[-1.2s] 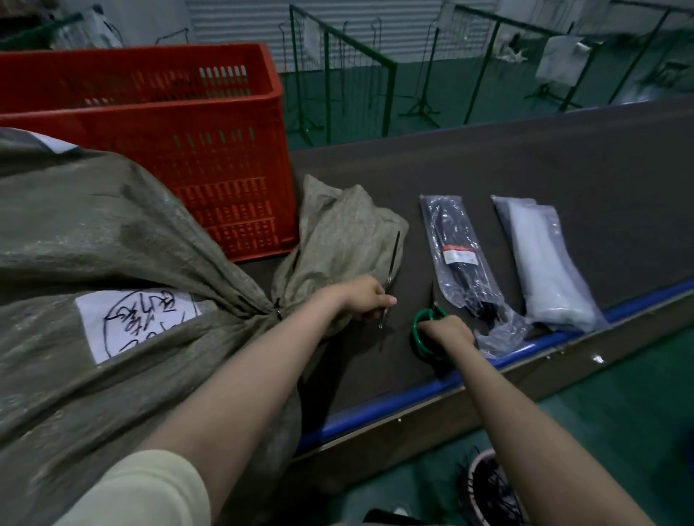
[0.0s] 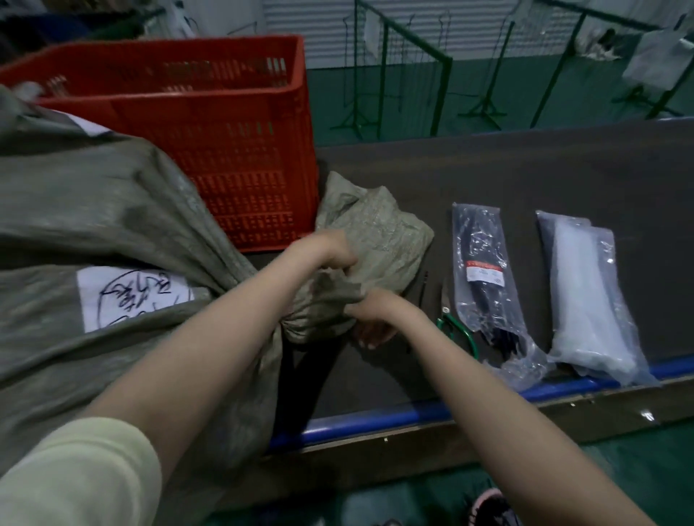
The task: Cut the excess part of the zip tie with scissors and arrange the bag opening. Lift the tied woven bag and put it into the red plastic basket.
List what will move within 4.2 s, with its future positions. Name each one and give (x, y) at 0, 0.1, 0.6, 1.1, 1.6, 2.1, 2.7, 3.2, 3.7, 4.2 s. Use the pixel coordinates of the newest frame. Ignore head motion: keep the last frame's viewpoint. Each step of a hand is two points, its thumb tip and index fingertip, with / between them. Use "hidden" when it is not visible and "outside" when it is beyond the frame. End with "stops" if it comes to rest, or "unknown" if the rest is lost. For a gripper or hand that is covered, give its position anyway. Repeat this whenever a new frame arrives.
gray-green woven bag: (146, 298) (134, 308) (119, 314) (154, 286) (207, 256) (213, 271) (200, 271) (102, 181) outside outside
left hand: (351, 263)/(347, 270) (309, 256)/(300, 242) (222, 235)/(204, 238) (34, 92)/(51, 108) (37, 127)/(40, 148) (82, 211)/(51, 224) (13, 217)/(26, 214) outside unknown
right hand: (342, 310)/(357, 335) (301, 307)/(325, 349) (237, 287)/(246, 282) (90, 117)/(87, 119) (137, 130)/(157, 94) (131, 139)/(191, 131) (180, 135)/(214, 138) outside outside unknown

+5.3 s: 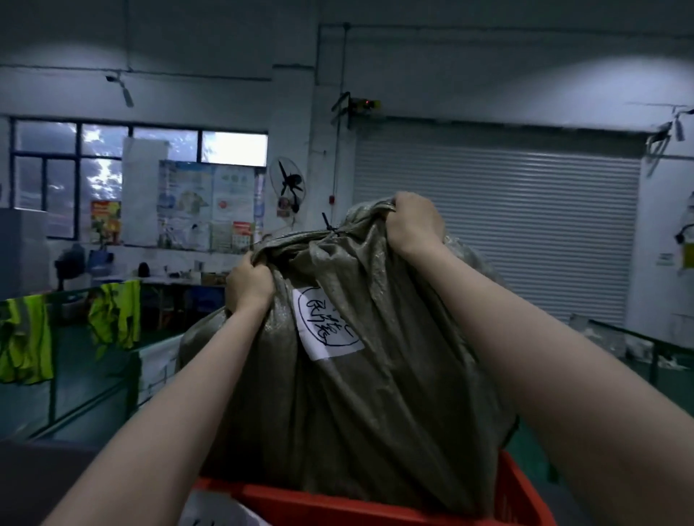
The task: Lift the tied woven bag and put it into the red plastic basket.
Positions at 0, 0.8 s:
gray-green woven bag: (352, 374) (350, 441)
left hand: (256, 261)/(260, 254) (288, 433)/(263, 426)
right hand: (401, 209)/(396, 210) (383, 415)/(394, 424)

